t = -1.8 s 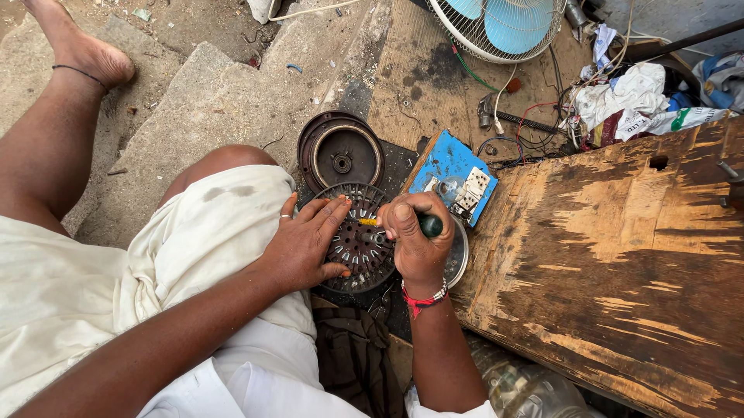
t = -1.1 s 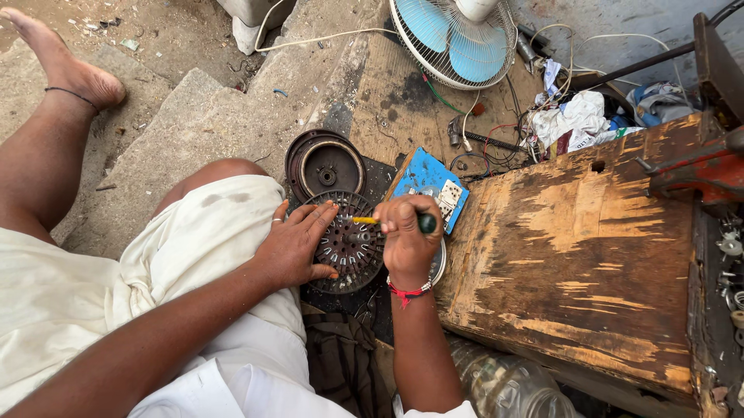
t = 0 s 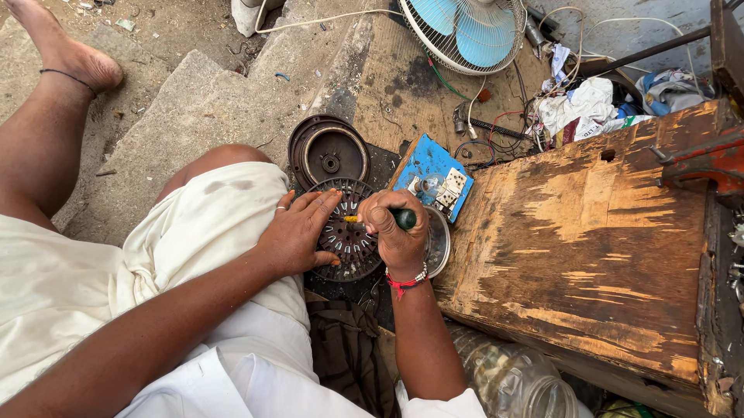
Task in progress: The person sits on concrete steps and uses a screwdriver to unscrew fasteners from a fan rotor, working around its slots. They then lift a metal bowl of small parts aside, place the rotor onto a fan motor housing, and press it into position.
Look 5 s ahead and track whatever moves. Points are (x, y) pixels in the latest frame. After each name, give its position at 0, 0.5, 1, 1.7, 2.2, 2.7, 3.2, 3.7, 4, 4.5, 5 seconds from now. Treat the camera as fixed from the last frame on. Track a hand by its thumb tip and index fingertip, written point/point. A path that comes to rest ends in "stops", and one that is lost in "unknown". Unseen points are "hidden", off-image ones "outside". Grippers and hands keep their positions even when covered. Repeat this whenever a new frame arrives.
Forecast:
green-handled screwdriver: (386, 218) (383, 210) (402, 209) (399, 218) (406, 221) (420, 256) (402, 242) (394, 228) (384, 218) (385, 218) (393, 214)
right hand: (379, 211)/(377, 215) (373, 202)/(371, 204) (412, 185)/(405, 196) (410, 194)/(406, 205) (425, 199)/(416, 208) (455, 248)/(438, 249) (411, 234)/(403, 235) (402, 219)/(393, 220) (378, 215)/(374, 216) (371, 220)/(369, 224) (398, 207)/(387, 212)

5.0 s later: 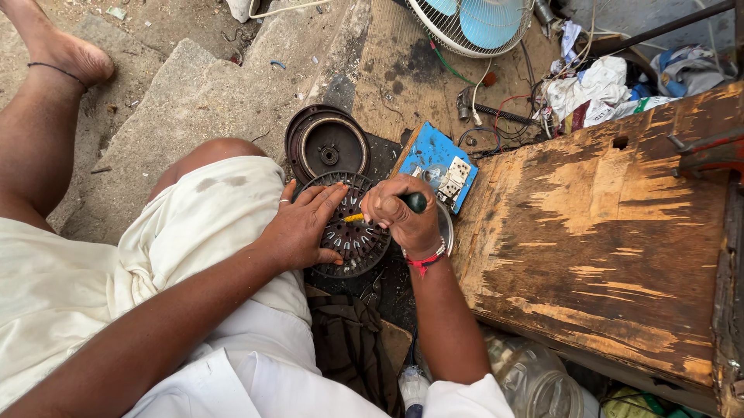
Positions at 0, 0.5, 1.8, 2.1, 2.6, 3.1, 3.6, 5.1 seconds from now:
green-handled screwdriver: (392, 208) (418, 241) (385, 234) (387, 228) (425, 249) (413, 250) (411, 258) (391, 233)
right hand: (396, 201)/(386, 206) (431, 247)/(415, 237) (366, 245)/(370, 241) (376, 232)/(374, 232) (443, 259)/(423, 247) (428, 252)/(431, 233) (424, 251)/(429, 244) (391, 212)/(400, 213)

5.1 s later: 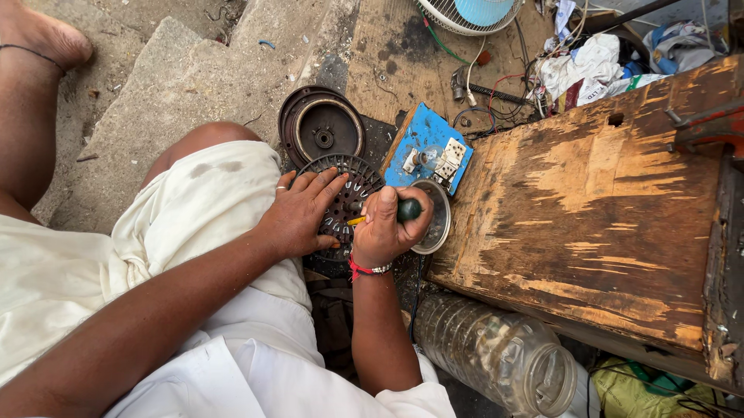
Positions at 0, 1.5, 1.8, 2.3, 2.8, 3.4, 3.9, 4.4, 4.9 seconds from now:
green-handled screwdriver: (389, 214) (402, 212) (393, 210) (422, 217) (420, 219) (405, 211) (394, 193) (465, 252) (352, 260)
left hand: (332, 250)/(344, 175) (333, 245)/(341, 169) (331, 247)/(341, 172) (332, 249)/(340, 171) (331, 249)/(339, 171) (330, 249)/(338, 171) (330, 251)/(342, 175) (337, 223)/(333, 166) (333, 224)/(329, 171)
right hand: (389, 192)/(398, 194) (406, 191)/(414, 192) (390, 196)/(398, 193) (430, 200)/(431, 199) (427, 206)/(429, 202) (408, 202)/(408, 197) (394, 185)/(391, 180) (461, 240)/(461, 236) (332, 259)/(347, 228)

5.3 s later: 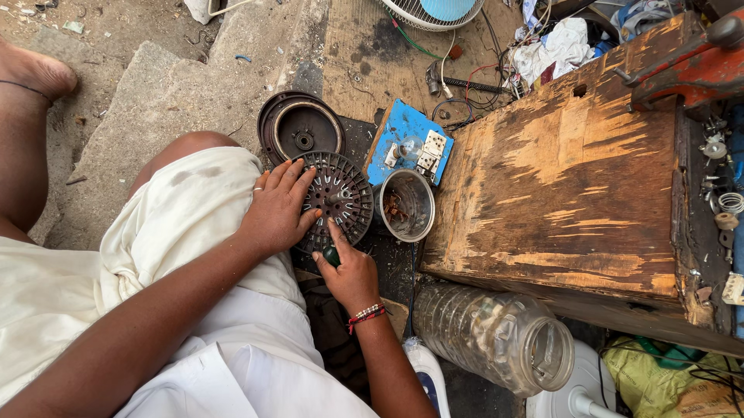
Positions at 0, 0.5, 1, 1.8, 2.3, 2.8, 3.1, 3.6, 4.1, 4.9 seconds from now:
green-handled screwdriver: (332, 257) (340, 253) (347, 248) (352, 239) (350, 230) (350, 226) (349, 216) (347, 217) (365, 216) (339, 314)
left hand: (317, 214)/(310, 169) (314, 201)/(306, 161) (311, 202)/(305, 161) (313, 187)/(296, 148) (311, 173)/(292, 137) (322, 178)/(296, 138) (328, 173)/(293, 137) (335, 176)/(292, 142) (309, 139)/(276, 124) (269, 198)/(270, 179)
right hand: (312, 255)/(328, 218) (318, 250)/(339, 213) (323, 244)/(349, 210) (331, 239)/(353, 200) (326, 233)/(351, 197) (326, 228)/(351, 197) (326, 221)/(348, 183) (324, 220)/(343, 183) (340, 213)/(361, 186) (336, 287)/(346, 277)

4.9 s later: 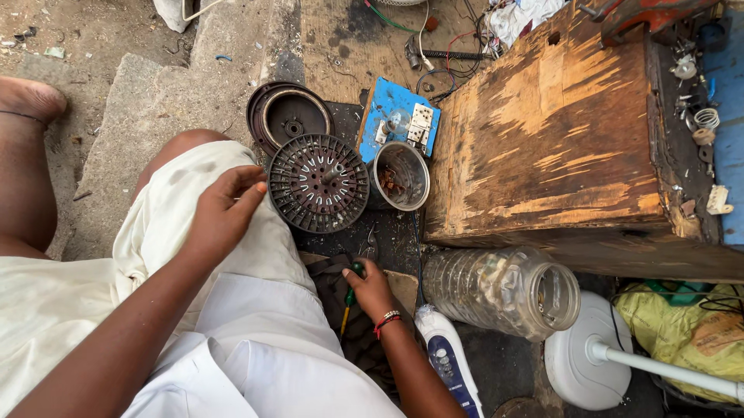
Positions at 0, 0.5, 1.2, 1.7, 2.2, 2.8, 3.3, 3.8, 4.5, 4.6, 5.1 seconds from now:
metal bowl of small parts: (399, 178) (399, 178) (399, 178) (399, 178) (399, 179) (416, 192) (410, 100) (347, 43) stops
left hand: (266, 185)/(265, 168) (345, 182)/(338, 164) (318, 187)/(317, 163) (294, 201)/(293, 179) (343, 193)/(335, 162) (339, 199)/(330, 164) (161, 205)/(161, 184) (58, 273)/(62, 263) (45, 275)/(48, 266) (48, 272)/(52, 264) (65, 259)/(69, 250)
right hand: (344, 270)/(353, 259) (345, 279)/(350, 284) (319, 305)/(317, 299) (314, 295)/(314, 289) (413, 210)/(407, 216) (428, 218)/(426, 218) (437, 128)/(435, 120) (365, 62)/(364, 66) (373, 95)/(370, 95) (378, 117)/(373, 115) (361, 140)/(363, 137)

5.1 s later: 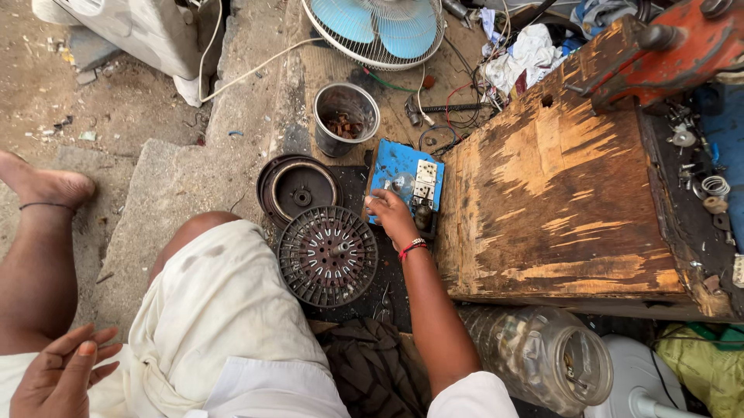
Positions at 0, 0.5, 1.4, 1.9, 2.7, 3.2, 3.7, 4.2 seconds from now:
dark round fan motor housing: (298, 192) (298, 194) (282, 178) (343, 103) (344, 108) (342, 114) (441, 287) outside
left hand: (87, 346)/(91, 335) (217, 236)/(202, 209) (265, 172)/(230, 156) (327, 90)/(300, 70) (337, 104)/(311, 105) (329, 113)/(300, 109) (400, 271)/(363, 235) outside/(404, 369)
right hand: (368, 199)/(371, 194) (324, 199)/(340, 184) (312, 179)/(319, 167) (378, 108)/(381, 109) (383, 117)/(381, 124) (380, 129)/(373, 125) (457, 299)/(463, 263) outside/(490, 409)

